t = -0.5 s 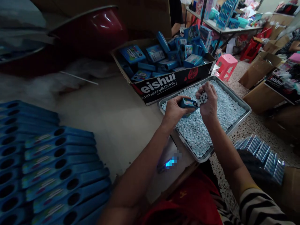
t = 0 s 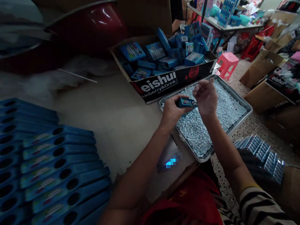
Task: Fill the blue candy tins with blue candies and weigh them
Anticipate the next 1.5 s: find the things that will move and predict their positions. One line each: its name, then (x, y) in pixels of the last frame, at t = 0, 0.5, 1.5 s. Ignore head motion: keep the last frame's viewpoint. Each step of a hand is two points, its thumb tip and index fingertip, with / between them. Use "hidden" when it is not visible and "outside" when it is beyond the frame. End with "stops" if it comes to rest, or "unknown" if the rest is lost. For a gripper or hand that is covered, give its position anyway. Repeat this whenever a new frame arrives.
handful of light blue candies: (197, 91) (200, 94) (204, 97)
right hand: (213, 72)/(200, 83) (194, 124)/(195, 113) (214, 81)/(209, 88)

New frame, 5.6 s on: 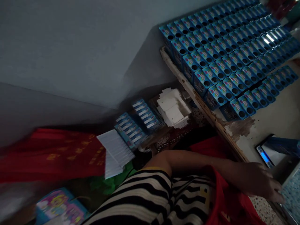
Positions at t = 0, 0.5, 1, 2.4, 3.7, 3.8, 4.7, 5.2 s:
left hand: (267, 188)/(282, 204) (257, 169)/(271, 182) (243, 180)/(258, 188) (255, 144)/(255, 137) (234, 142)/(232, 144) (233, 143)/(231, 145) outside (288, 145)/(289, 143)

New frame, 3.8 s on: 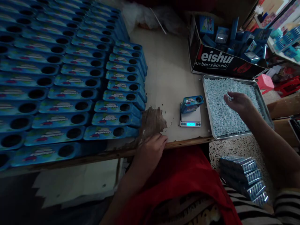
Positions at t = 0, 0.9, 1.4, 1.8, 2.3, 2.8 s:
left hand: (164, 141)/(167, 142) (188, 95)/(189, 94) (187, 102)/(187, 101) (195, 96)/(195, 97) (202, 87)/(193, 83) (201, 91)/(193, 86)
right hand: (224, 93)/(229, 92) (211, 95)/(213, 93) (217, 94)/(220, 92) (210, 101)/(208, 94) (199, 97)/(197, 86) (218, 92)/(220, 89)

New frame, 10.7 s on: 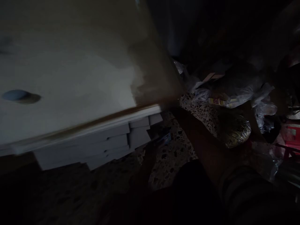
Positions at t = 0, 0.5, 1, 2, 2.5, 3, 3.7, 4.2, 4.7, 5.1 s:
blue candy tin: hidden hidden hidden (182, 192) (180, 196) (175, 202) outside hidden hidden hidden

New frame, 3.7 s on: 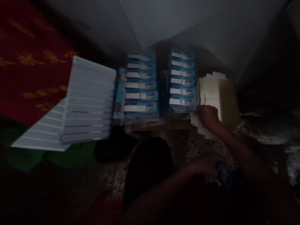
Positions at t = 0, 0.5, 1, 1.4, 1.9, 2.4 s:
blue candy tin: (224, 174) outside hidden hidden hidden hidden
right hand: (197, 113)/(196, 115) (208, 109)/(209, 111) unknown

